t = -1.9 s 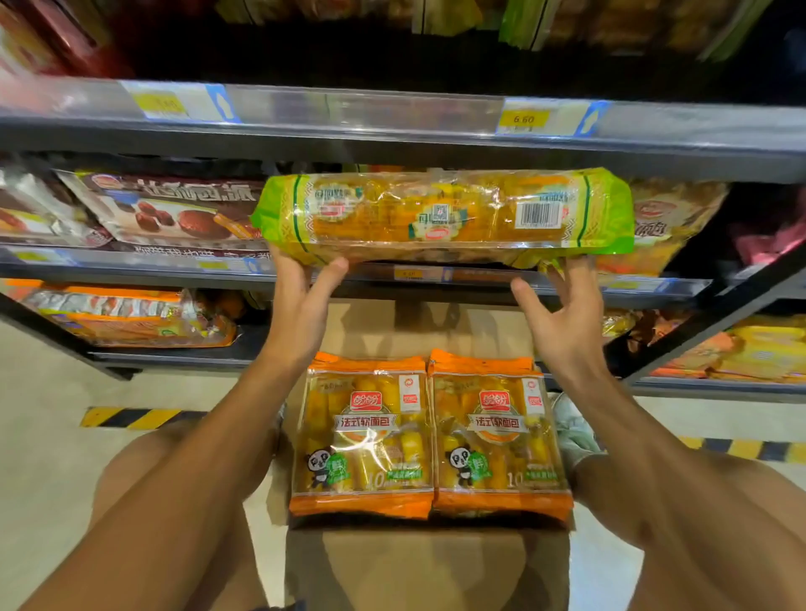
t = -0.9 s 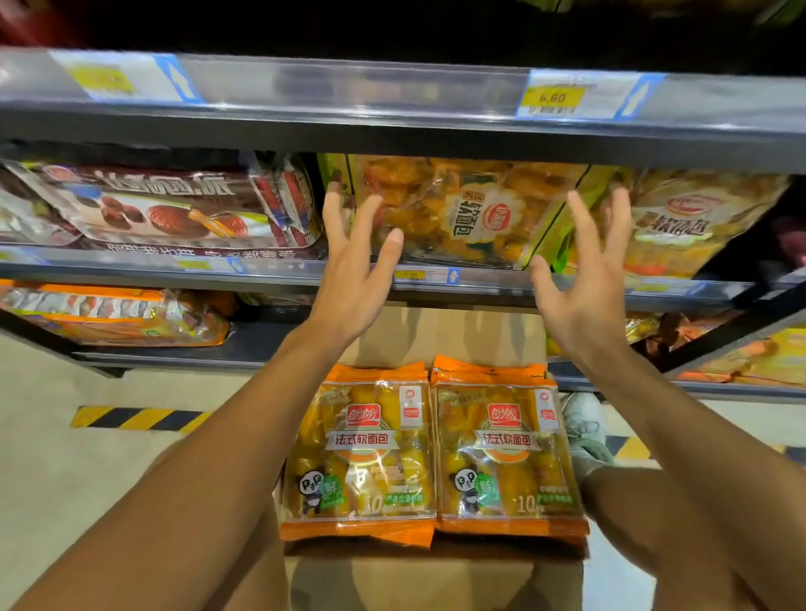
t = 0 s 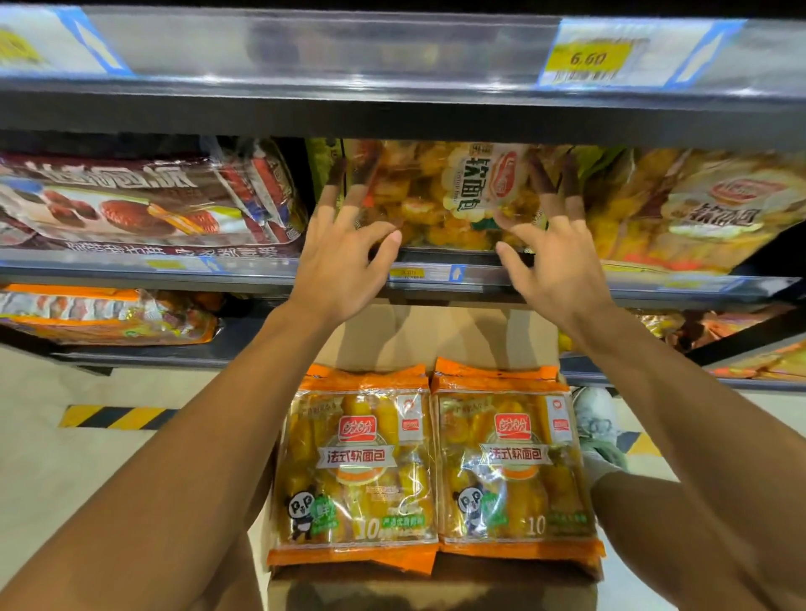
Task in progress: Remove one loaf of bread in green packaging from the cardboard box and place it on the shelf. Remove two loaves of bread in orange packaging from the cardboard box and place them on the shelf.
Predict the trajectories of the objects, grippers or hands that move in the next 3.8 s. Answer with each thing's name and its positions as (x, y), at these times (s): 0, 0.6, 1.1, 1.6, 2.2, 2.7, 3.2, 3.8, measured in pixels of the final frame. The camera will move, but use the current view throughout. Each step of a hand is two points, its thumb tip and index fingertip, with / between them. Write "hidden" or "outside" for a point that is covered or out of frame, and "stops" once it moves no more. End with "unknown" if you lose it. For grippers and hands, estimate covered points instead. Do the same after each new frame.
orange bread package: (355, 469) (355, 469) (355, 469) (358, 467) (343, 445) (335, 453) (299, 373) hidden
orange bread package: (514, 464) (514, 464) (514, 464) (515, 464) (507, 458) (495, 457) (596, 381) hidden
left hand: (390, 230)/(392, 235) (410, 226)/(403, 200) (350, 371)/(346, 311) (323, 447)/(308, 443) (329, 416)/(315, 406) (335, 477)/(341, 421) (279, 432)/(258, 314) unknown
right hand: (504, 240)/(511, 221) (482, 233)/(504, 224) (520, 379)/(521, 319) (514, 441)/(549, 403) (501, 454)/(506, 411) (486, 470)/(498, 426) (607, 430)/(655, 340) unknown

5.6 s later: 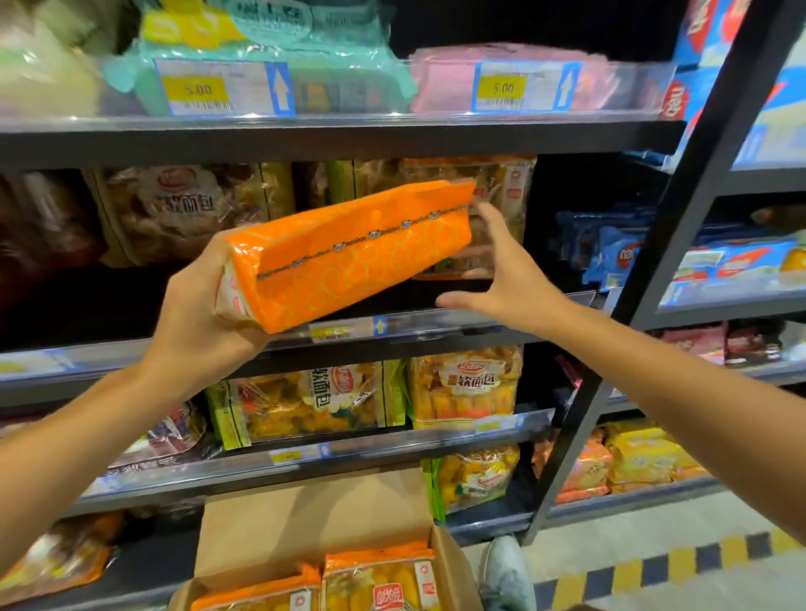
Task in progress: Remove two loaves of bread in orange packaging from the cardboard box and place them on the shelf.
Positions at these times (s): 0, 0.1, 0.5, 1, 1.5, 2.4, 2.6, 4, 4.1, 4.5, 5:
orange bread package: hidden (372, 268) (368, 235) (349, 228) (366, 220) (377, 221) (377, 221) (352, 239) stops
orange bread package: (485, 208) (485, 208) (485, 208) (478, 213) (494, 210) (499, 207) (499, 209) (464, 263) stops
orange bread package: (258, 595) (258, 595) (258, 595) (258, 595) (258, 595) (258, 595) (258, 595) (258, 595) (258, 595) outside outside
orange bread package: (382, 582) (382, 582) (382, 582) (382, 582) (382, 582) (382, 582) (382, 582) (382, 582) (382, 582) outside outside
right hand: (435, 298)/(461, 207) (411, 321)/(417, 247) (419, 256)/(434, 214) (460, 272)/(466, 234) (467, 257)/(472, 215) (448, 249)/(454, 206) (449, 251)/(454, 207) (343, 537)/(353, 479) (349, 570)/(355, 513) outside/(388, 584) outside/(406, 607)

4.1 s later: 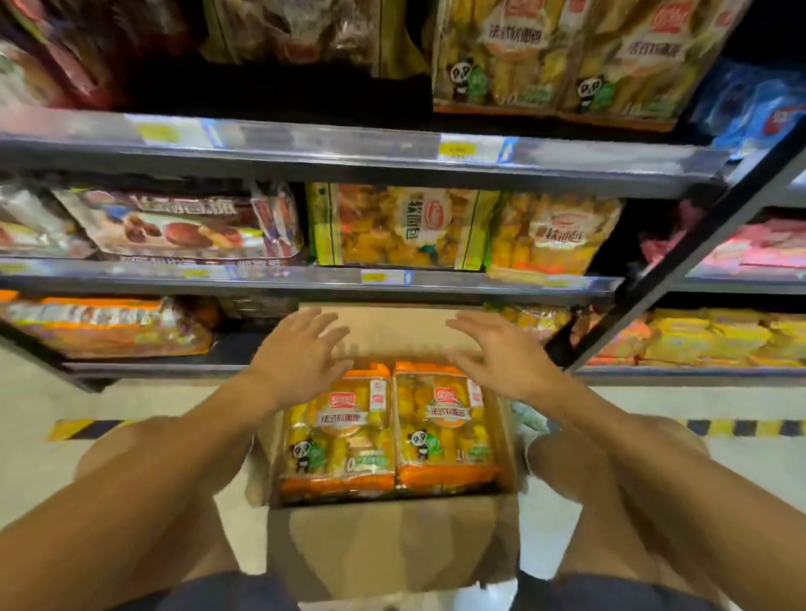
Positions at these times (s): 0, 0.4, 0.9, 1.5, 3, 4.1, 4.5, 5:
orange bread package: (338, 435) (338, 426) (340, 428) (344, 421) (343, 359) outside outside (594, 13)
orange bread package: (445, 426) (440, 421) (442, 422) (443, 422) (465, 352) outside outside outside
left hand: (352, 359)/(340, 333) (333, 423)/(321, 385) (364, 410)/(329, 386) (328, 385)/(321, 389) (342, 371)/(322, 338) (529, 72)/outside (586, 41)/outside (477, 91)/(472, 54)
right hand: (448, 353)/(449, 319) (442, 413)/(451, 384) (425, 424)/(457, 405) (425, 413)/(462, 395) (468, 360)/(485, 331) outside outside outside

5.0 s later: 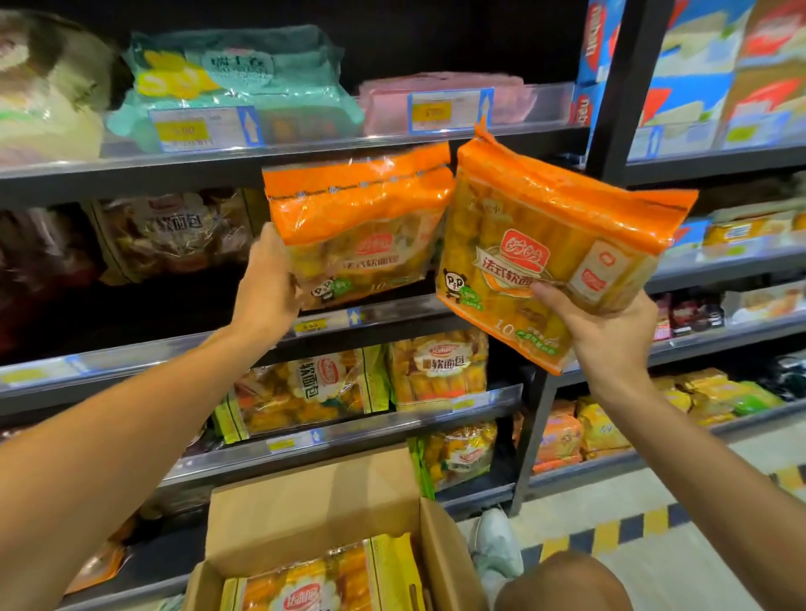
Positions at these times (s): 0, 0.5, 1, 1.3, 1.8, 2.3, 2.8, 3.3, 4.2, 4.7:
orange bread package: (359, 231) (345, 240) (347, 235) (341, 234) (329, 212) (340, 234) (334, 234) (336, 232) (348, 243) (348, 243)
orange bread package: (548, 252) (531, 248) (526, 246) (508, 235) (425, 236) (479, 226) (471, 223) (464, 219) (469, 228) (469, 228)
left hand: (314, 280)/(304, 256) (321, 267)/(273, 260) (361, 281)/(353, 280) (387, 280)/(365, 262) (373, 284)/(361, 254) (349, 286)/(340, 258) (368, 282)/(358, 253) (373, 271)/(351, 270) (347, 271)/(345, 234) (264, 460)/(268, 412)
right hand: (542, 287)/(575, 258) (531, 287)/(565, 258) (524, 284)/(558, 254) (514, 281)/(550, 242) (461, 263)/(486, 202) (498, 233)/(531, 234) (485, 227)/(540, 186) (429, 260)/(431, 229) (441, 266)/(439, 228) (362, 440)/(361, 407)

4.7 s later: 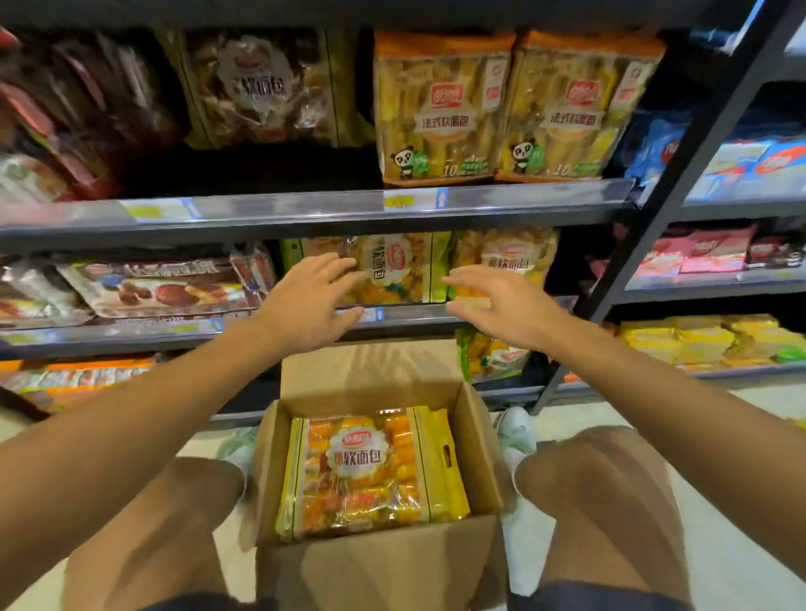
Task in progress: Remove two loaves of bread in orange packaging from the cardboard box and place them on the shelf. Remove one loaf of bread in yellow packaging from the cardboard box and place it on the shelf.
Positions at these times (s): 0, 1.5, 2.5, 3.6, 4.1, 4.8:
yellow bread package: (371, 470) (376, 468) (342, 391) (114, 77) (175, 96) (234, 88)
left hand: (361, 309)/(359, 274) (343, 442)/(307, 450) (296, 398)/(265, 361) (43, 152)/outside (105, 132)/(62, 104) (200, 151)/(191, 149)
right hand: (449, 304)/(444, 280) (419, 451)/(465, 432) (406, 386)/(423, 377) (276, 148)/(297, 102) (288, 137)/(302, 114) (305, 147)/(321, 139)

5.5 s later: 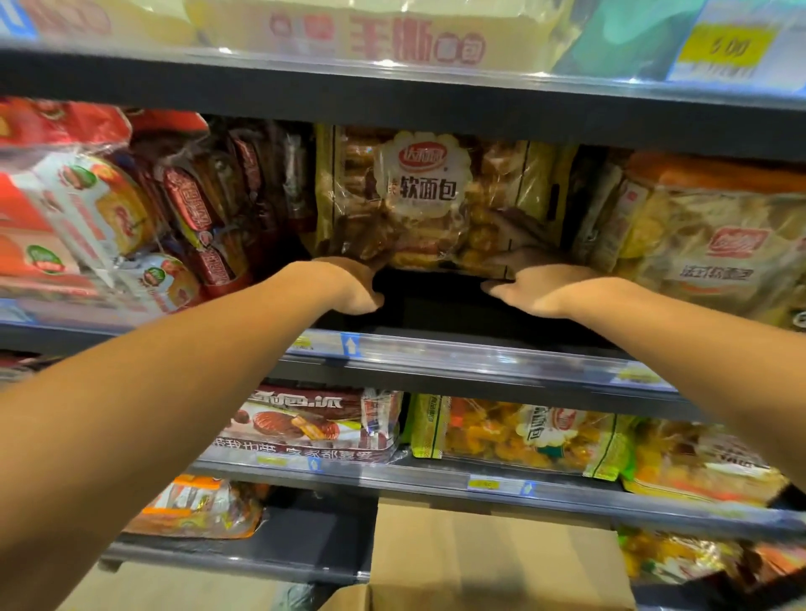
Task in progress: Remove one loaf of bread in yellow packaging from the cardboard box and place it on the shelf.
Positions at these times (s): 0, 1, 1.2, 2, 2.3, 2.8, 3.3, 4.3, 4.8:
yellow bread package: (435, 199) (448, 212) (448, 212) (448, 212) (448, 212) (448, 212) (448, 212) (448, 212) hidden
yellow bread package: outside outside outside outside outside outside outside outside (551, 299)
left hand: (385, 293)/(379, 260) outside/(487, 515) outside outside outside outside outside (299, 589)/(217, 480) (254, 360)/(115, 300)
right hand: (480, 283)/(491, 269) outside/(588, 541) outside outside outside outside outside outside/(696, 524) (619, 395)/(710, 346)

